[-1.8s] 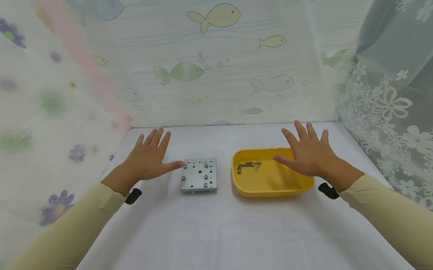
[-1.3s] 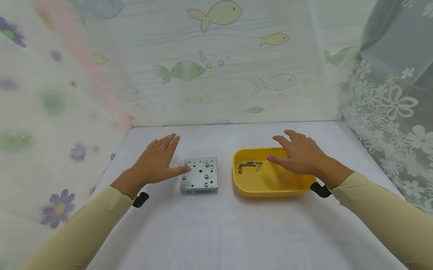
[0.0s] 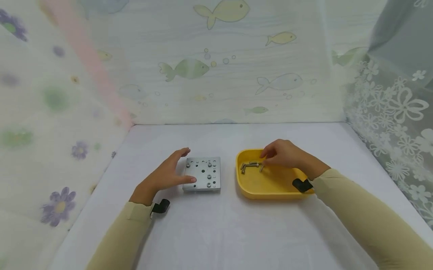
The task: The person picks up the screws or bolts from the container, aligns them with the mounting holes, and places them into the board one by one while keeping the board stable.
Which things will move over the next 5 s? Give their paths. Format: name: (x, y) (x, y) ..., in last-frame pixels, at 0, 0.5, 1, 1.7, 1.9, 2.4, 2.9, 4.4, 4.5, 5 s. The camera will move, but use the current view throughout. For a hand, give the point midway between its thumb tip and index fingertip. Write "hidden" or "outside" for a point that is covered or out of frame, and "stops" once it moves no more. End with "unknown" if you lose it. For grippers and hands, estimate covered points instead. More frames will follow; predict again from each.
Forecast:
thick silver bolt: (251, 165) (251, 165) (251, 165) (254, 166) (254, 166) (256, 163) (257, 154) (227, 152) (225, 154) (219, 160)
left hand: (192, 164) (189, 172) (189, 174) stops
right hand: (260, 161) (256, 165) (256, 168) (257, 168) (257, 166) (260, 161) (261, 153) (229, 150) (226, 151) (219, 157)

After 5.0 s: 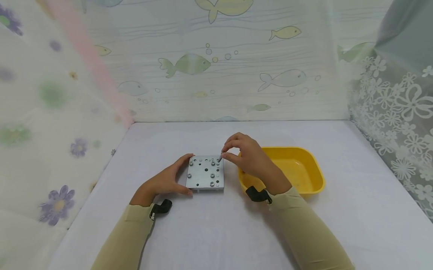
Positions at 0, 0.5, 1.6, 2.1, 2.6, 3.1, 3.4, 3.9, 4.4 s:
thick silver bolt: (221, 158) (216, 162) (209, 170) stops
right hand: (220, 156) (215, 160) (206, 168) (206, 170) (206, 172) (206, 170) (211, 163) (231, 153) (245, 152)

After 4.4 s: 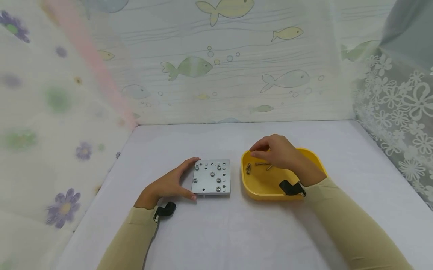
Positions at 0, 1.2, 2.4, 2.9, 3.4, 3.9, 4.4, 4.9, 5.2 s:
thin silver screw: (269, 168) (269, 168) (273, 170) (266, 157) (264, 146) (251, 146) (243, 156) (232, 168) (226, 176)
right hand: (249, 154) (268, 165) (276, 167) (270, 158) (264, 145) (253, 149) (242, 154) (229, 167) (223, 174)

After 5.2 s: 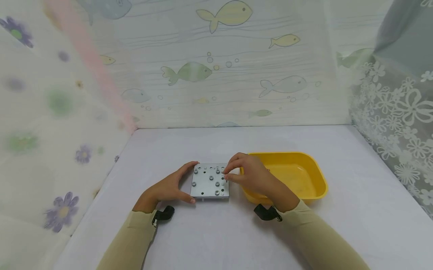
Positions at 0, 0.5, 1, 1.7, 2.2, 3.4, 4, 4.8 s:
thin silver screw: (225, 178) (223, 185) stops
right hand: (222, 177) (219, 182) (218, 184) (219, 189) stops

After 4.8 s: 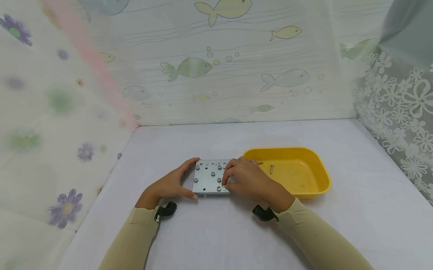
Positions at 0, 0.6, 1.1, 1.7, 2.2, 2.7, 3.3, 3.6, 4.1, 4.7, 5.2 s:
short silver bolt: hidden hidden hidden (249, 169) (249, 169) (249, 169) (249, 169) (249, 170) (250, 168) (246, 161) (230, 163)
right hand: (223, 187) (223, 186) (229, 175) (245, 157) (256, 157) (259, 165) (248, 173) (248, 174) (251, 170) (243, 161) (229, 164)

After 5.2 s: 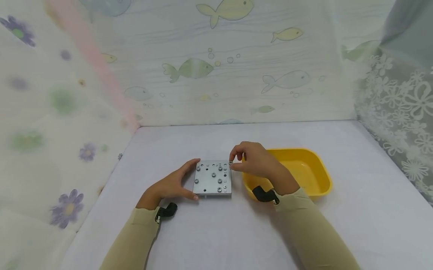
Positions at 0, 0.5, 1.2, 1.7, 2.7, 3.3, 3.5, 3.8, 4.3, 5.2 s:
short silver bolt: (231, 164) (225, 171) (225, 172) (225, 172) (225, 174) stops
right hand: (230, 165) (224, 170) (223, 172) (223, 173) (224, 175) (224, 176) (224, 176) (224, 176) (227, 172) (248, 166)

